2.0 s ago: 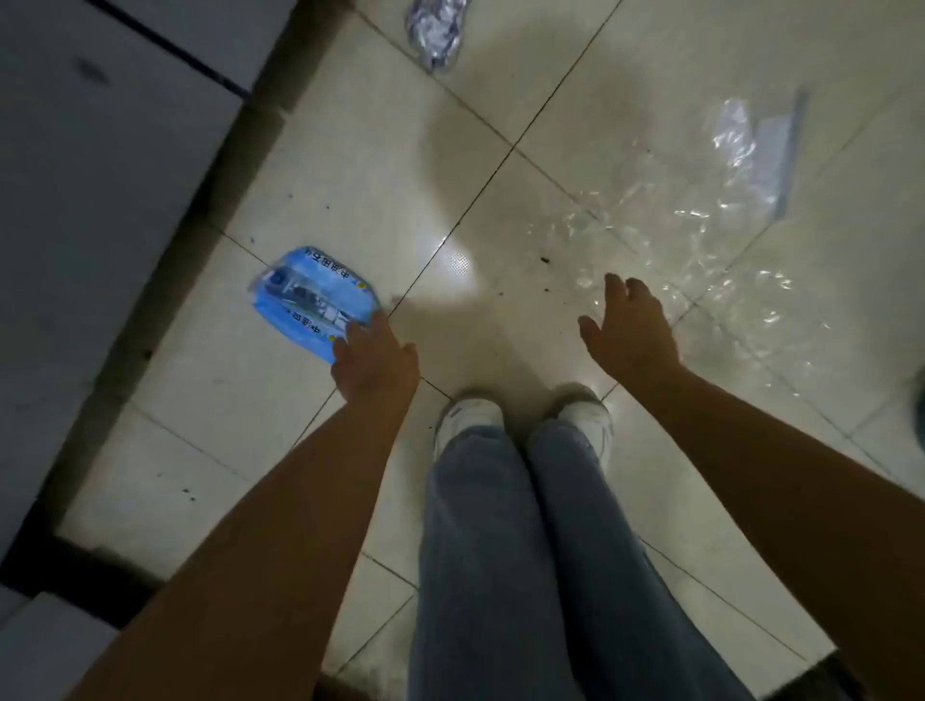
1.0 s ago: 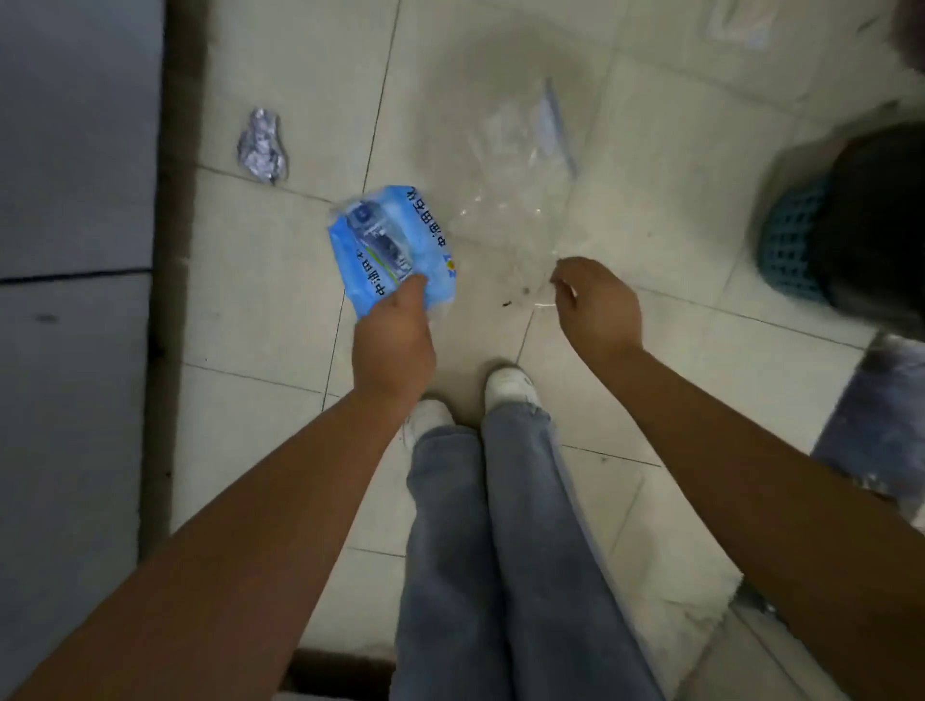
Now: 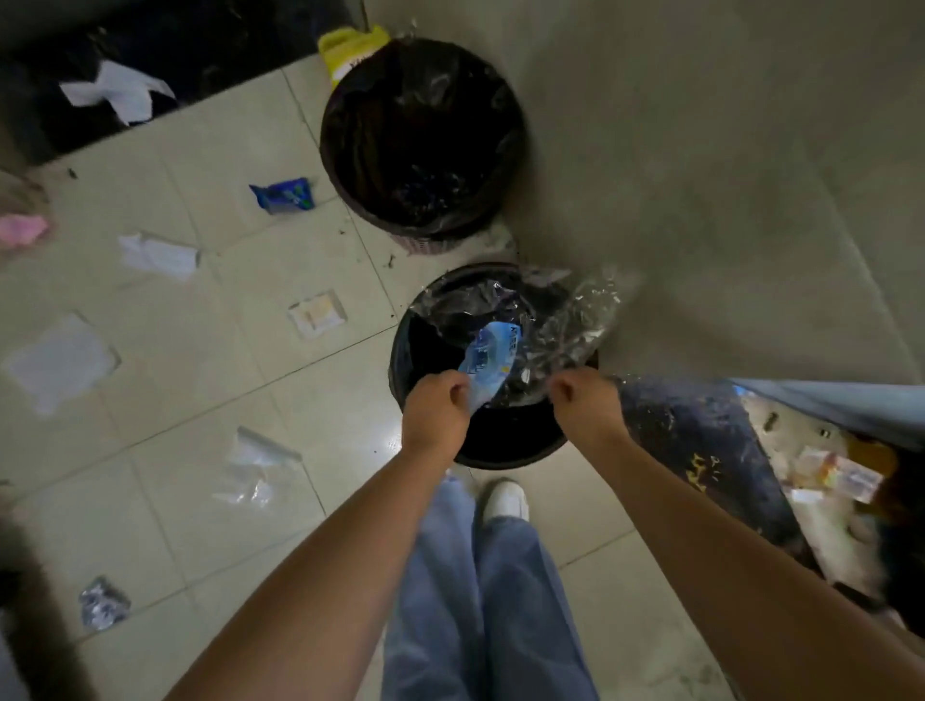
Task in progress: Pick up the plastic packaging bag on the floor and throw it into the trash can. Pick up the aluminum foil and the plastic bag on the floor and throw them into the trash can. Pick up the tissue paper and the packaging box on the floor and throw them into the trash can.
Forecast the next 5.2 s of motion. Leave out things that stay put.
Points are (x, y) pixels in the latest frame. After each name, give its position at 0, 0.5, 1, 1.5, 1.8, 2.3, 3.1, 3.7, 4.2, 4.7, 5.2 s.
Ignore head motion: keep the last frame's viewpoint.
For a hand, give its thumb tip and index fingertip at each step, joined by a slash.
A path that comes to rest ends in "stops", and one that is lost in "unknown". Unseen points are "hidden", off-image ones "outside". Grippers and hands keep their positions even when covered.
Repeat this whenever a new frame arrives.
light blue packaging bag: (490, 361) (480, 380) (462, 381) (462, 381) (462, 381) (462, 381) (462, 381) (462, 381) (462, 381) hidden hidden
large clear plastic wrapper: (549, 321) (520, 360) hidden hidden hidden hidden hidden hidden hidden hidden hidden
crumpled aluminum foil: (103, 604) (103, 604) (103, 604) (103, 604) (103, 604) (103, 604) (33, 531) (359, 343) (474, 313) hidden hidden
small clear zip bag: (256, 467) (256, 467) (256, 467) (256, 467) (256, 467) (256, 467) (162, 430) (497, 363) (509, 361) (477, 358) (477, 358)
left hand: (455, 387)/(464, 384) (457, 393)/(459, 388) (320, 461)/(319, 415) outside outside (106, 615)/(76, 593) outside/(11, 524) (357, 388)/(329, 326) (446, 352)/(447, 322) (121, 288)/(127, 264) outside
right hand: (562, 383)/(550, 394) (495, 406)/(501, 396) (437, 422)/(451, 405) outside/(32, 505) (25, 626)/(57, 573) (228, 504)/(237, 469) (117, 485)/(130, 461) (504, 407)/(506, 391) (505, 378)/(518, 362) (302, 255)/(343, 231) outside/(25, 269)

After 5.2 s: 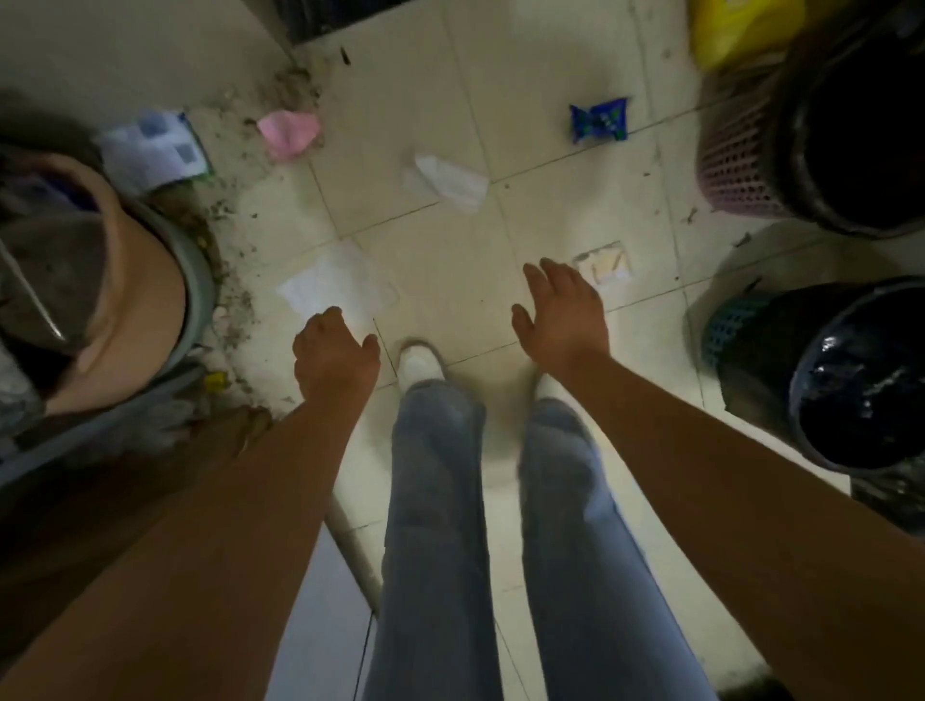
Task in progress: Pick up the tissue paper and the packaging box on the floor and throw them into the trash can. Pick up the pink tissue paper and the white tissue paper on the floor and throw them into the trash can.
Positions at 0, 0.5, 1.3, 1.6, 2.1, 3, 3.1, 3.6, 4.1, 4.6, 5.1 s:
flat white tissue sheet: (335, 286) (335, 286) (519, 225) (531, 264) (704, 332) outside outside outside stops
small white and yellow packaging box: (603, 264) (603, 264) (601, 263) (579, 262) (714, 383) outside outside hidden hidden hidden hidden
left hand: (368, 333)/(328, 308) (379, 295)/(342, 282) (514, 251)/(514, 254) (514, 290)/(516, 291) (664, 321)/(659, 321) outside (908, 366)/(871, 338) (864, 328)/(866, 277) (440, 178)/(410, 129) (311, 138)/(295, 130) (286, 139)/(284, 141)
right hand: (513, 302)/(528, 262) (438, 288)/(441, 264) (589, 264)/(627, 253) (607, 280)/(605, 281) (728, 420)/(716, 425) outside outside outside (654, 77)/(670, 8) (447, 157)/(452, 146) (464, 181)/(472, 191)

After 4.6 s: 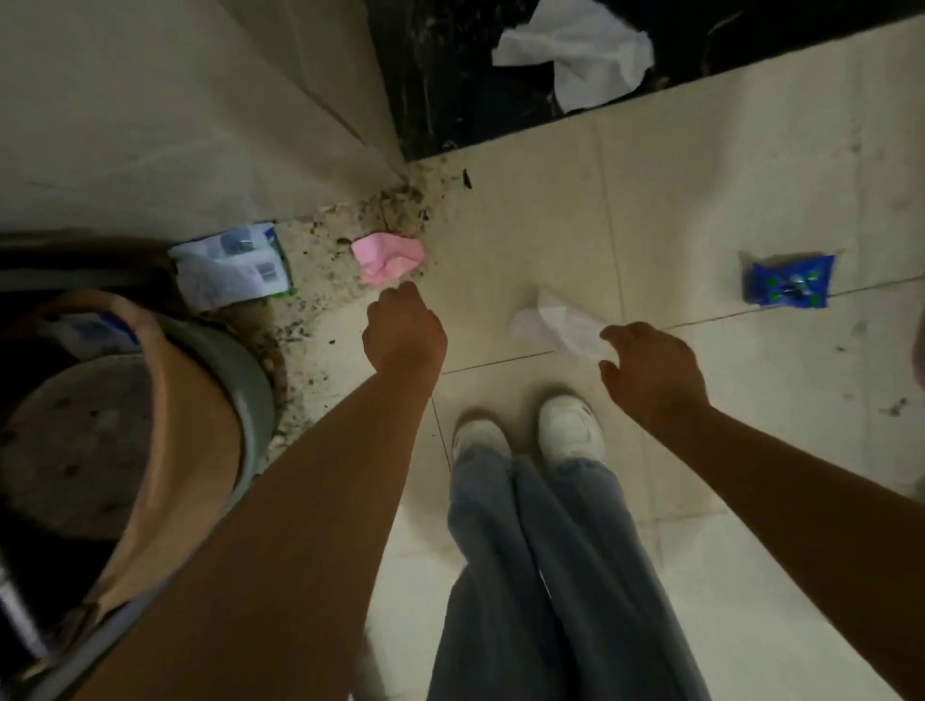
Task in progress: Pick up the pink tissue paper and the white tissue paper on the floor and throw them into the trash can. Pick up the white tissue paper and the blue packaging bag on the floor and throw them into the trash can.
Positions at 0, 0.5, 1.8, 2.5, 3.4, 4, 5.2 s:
pink tissue: (387, 257) (387, 258) outside outside stops
folded white tissue: (564, 327) (554, 328) outside outside stops
large crumpled white tissue: (578, 51) (578, 51) (578, 51) (578, 51) (578, 51) (570, 95) outside
dark blue snack wrapper: (789, 282) (789, 282) (789, 282) (789, 282) (789, 282) (763, 285) outside
left hand: (422, 311)/(403, 290) (383, 269)/(379, 265) outside outside (661, 52)/(640, 14) (614, 107)/(596, 95) outside
right hand: (605, 362)/(607, 335) (594, 338)/(600, 348) outside outside (812, 257)/(808, 252) (759, 283)/(749, 287) outside

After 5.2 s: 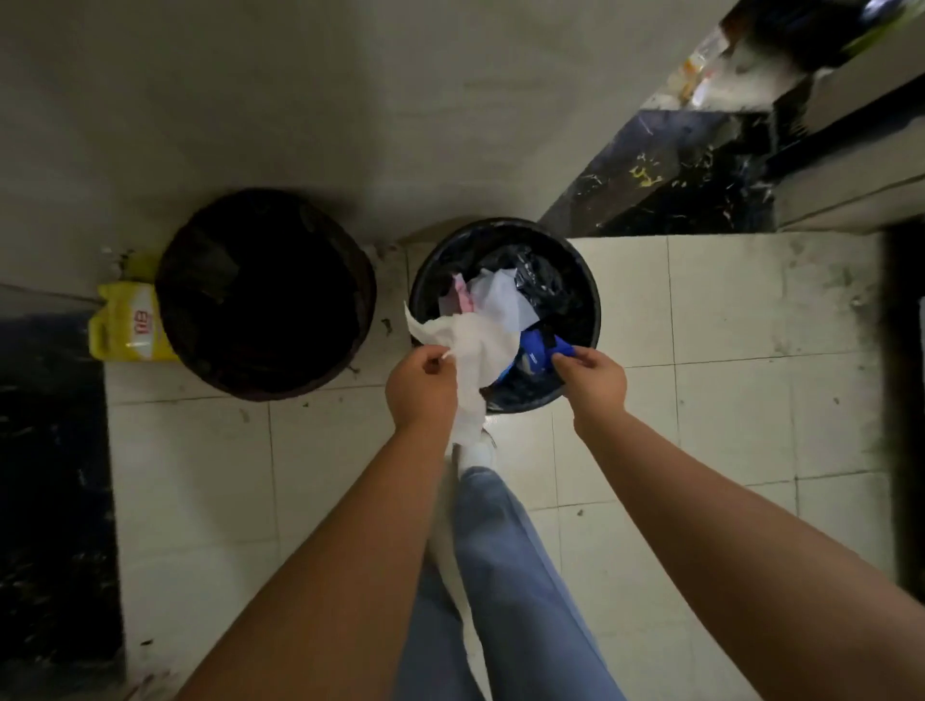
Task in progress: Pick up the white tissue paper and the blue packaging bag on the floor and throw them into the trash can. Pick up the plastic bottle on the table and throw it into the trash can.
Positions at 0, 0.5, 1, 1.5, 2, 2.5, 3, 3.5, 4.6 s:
large crumpled white tissue: (465, 354) (479, 336) stops
dark blue snack wrapper: (541, 350) (534, 328) stops
left hand: (444, 360)/(446, 355) (547, 360)/(529, 340) outside unknown
right hand: (551, 361)/(558, 356) (629, 384)/(621, 372) outside unknown

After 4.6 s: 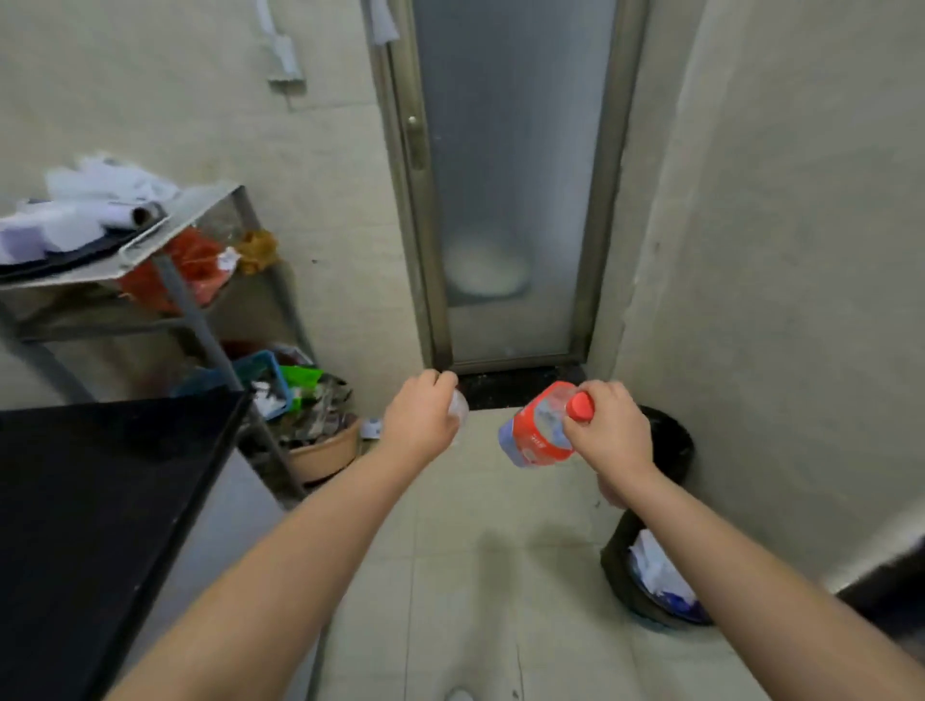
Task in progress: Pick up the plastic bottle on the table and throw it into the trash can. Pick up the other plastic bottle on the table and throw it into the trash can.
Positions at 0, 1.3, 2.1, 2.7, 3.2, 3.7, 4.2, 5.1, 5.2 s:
large bottle with red and blue label: (543, 426) (639, 440) hidden hidden hidden hidden hidden hidden hidden
small bottle with white label: (455, 409) (614, 433) hidden hidden hidden hidden hidden hidden hidden
left hand: (449, 408)/(446, 385) (609, 446)/(612, 441) (399, 332)/(373, 320) unknown
right hand: (568, 414)/(576, 400) (638, 458)/(644, 456) (428, 318)/(412, 298) unknown

